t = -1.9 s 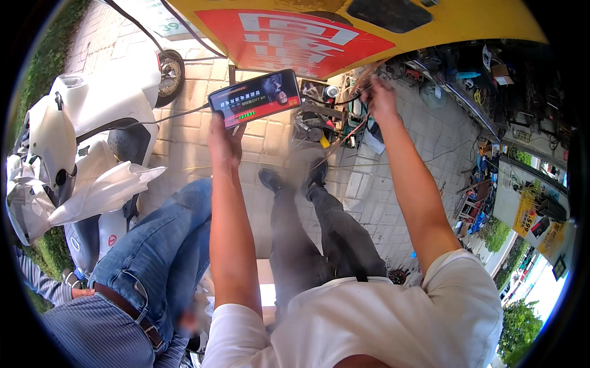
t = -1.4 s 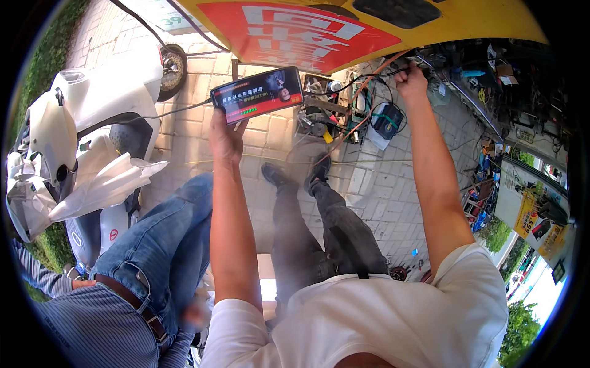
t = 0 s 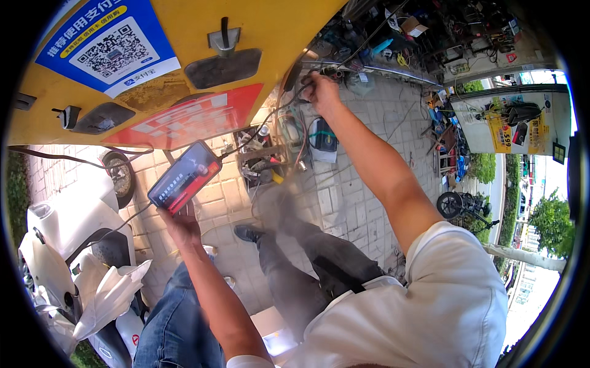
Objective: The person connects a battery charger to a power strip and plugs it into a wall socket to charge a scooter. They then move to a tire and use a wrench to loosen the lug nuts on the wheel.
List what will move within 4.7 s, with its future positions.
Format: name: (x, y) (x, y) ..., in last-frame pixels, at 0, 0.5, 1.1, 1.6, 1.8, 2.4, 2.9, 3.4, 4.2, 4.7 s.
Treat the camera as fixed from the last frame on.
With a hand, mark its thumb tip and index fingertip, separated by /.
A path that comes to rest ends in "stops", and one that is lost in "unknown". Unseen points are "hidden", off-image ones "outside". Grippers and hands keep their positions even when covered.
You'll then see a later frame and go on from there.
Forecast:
black and red battery charger: (185, 177) (176, 189) (174, 191) (177, 202) (183, 205) (191, 206) (190, 218) (173, 223) (178, 211) (173, 202)
left hand: (157, 210)/(165, 195) (159, 212)/(166, 199) (157, 212)/(164, 198) (162, 215)/(172, 202) (161, 220)/(172, 206) (202, 213)/(207, 192) (214, 192)/(210, 187) (203, 194)/(199, 191) (195, 187)/(197, 181) (189, 189)/(192, 180)
right hand: (314, 73)/(311, 76) (299, 81)/(296, 87) (309, 70)/(306, 74) (288, 133)/(287, 130) (219, 164)/(217, 139) (198, 180)/(192, 160) (208, 173)/(199, 147) (384, 166)/(382, 160) (379, 163)/(376, 164) (386, 164)/(383, 163)

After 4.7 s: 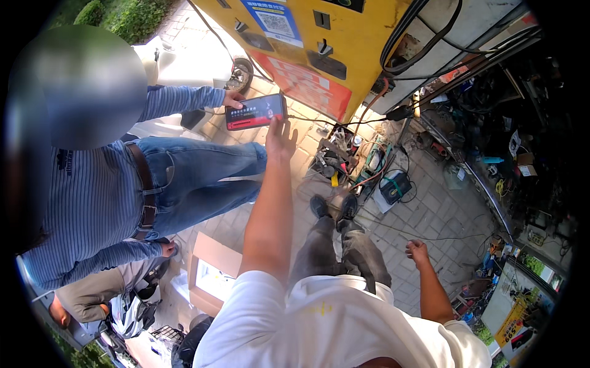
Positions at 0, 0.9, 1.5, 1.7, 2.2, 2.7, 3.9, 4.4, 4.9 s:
black and red battery charger: (255, 111) (247, 120) stops
left hand: (272, 119)/(278, 117) (264, 261)/(260, 259) (266, 238)/(262, 234) (262, 243)/(257, 238) (267, 263)/(261, 260) (270, 249)/(264, 246) (258, 261)/(253, 257) (263, 260)/(257, 255) (255, 262)/(250, 259)
right hand: (409, 243)/(409, 242) (408, 217)/(406, 217) (407, 223)/(406, 222) (404, 223)/(404, 222) (404, 197)/(403, 198) (407, 209)/(406, 210) (419, 214)/(418, 213) (420, 211)/(418, 212) (429, 222)/(430, 219)

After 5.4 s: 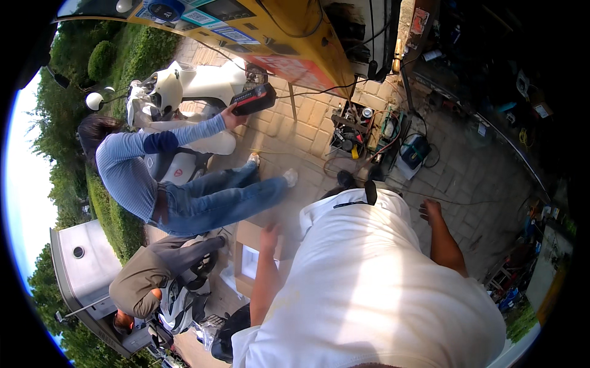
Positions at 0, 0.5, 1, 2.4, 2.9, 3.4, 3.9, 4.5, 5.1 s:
left hand: (278, 224)/(275, 222) (280, 228)/(276, 224) (279, 238)/(274, 233) (285, 258)/(287, 257) (287, 240)/(290, 241) (319, 233)/(319, 232) (357, 241)/(354, 241) (459, 268)/(450, 274) (464, 259)/(456, 264)
right hand: (423, 198)/(423, 200) (438, 193)/(436, 193) (421, 230)/(419, 231) (411, 237)/(413, 238) (432, 198)/(432, 202) (452, 164)/(454, 165) (462, 55)/(463, 54) (429, 31)/(428, 26) (445, 69)/(446, 68)

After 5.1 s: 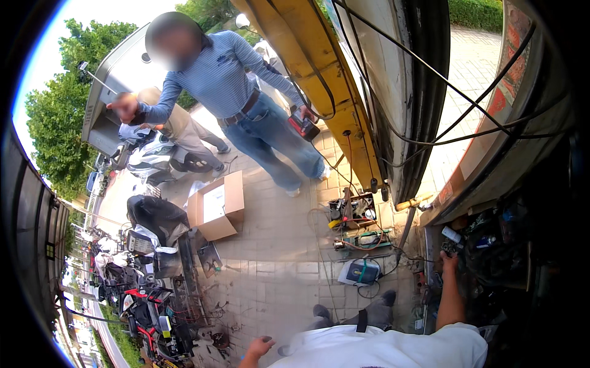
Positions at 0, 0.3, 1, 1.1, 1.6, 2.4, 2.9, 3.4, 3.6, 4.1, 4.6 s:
left hand: (275, 342)/(271, 340) (264, 323)/(264, 321) (235, 305)/(238, 306) (233, 304)/(236, 305) (215, 297)/(219, 300) (204, 236)/(205, 236) (209, 211)/(210, 214) (217, 216)/(219, 220) (225, 226)/(227, 230) (246, 230)/(247, 233) (230, 227)/(232, 229)
right hand: (442, 252)/(445, 252) (361, 249)/(366, 248) (246, 142)/(253, 140) (242, 140)/(248, 137) (269, 177)/(277, 178) (289, 222)/(295, 226) (282, 173)/(287, 176) (276, 143)/(279, 143) (278, 145)/(281, 144) (292, 131)/(295, 129) (277, 104)/(278, 104)

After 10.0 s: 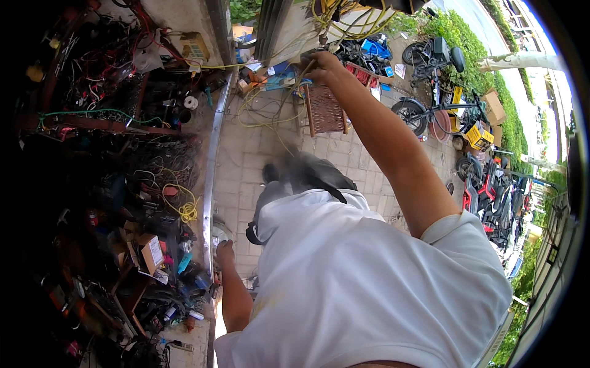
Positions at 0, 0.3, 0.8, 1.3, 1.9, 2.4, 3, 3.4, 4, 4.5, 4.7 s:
white power strip with yellow cord: (303, 70) (312, 56) hidden hidden hidden hidden hidden (294, 95) stops
left hand: (230, 242)/(228, 243) (241, 238)/(242, 237) (276, 252)/(274, 251) (317, 250)/(316, 249) (354, 255)/(353, 253) (368, 225)/(368, 218) (281, 201)/(275, 195) (260, 196)/(255, 193) (179, 111)/(182, 114) (185, 64)/(190, 65) (181, 65)/(186, 65)
right hand: (309, 54)/(304, 57) (320, 40)/(318, 41) (328, 63)/(329, 66) (266, 119)/(268, 118) (251, 195)/(253, 191) (237, 272)/(237, 267) (341, 298)/(337, 296) (371, 253)/(368, 251) (375, 212)/(374, 212) (341, 219)/(341, 220) (336, 214)/(336, 216)

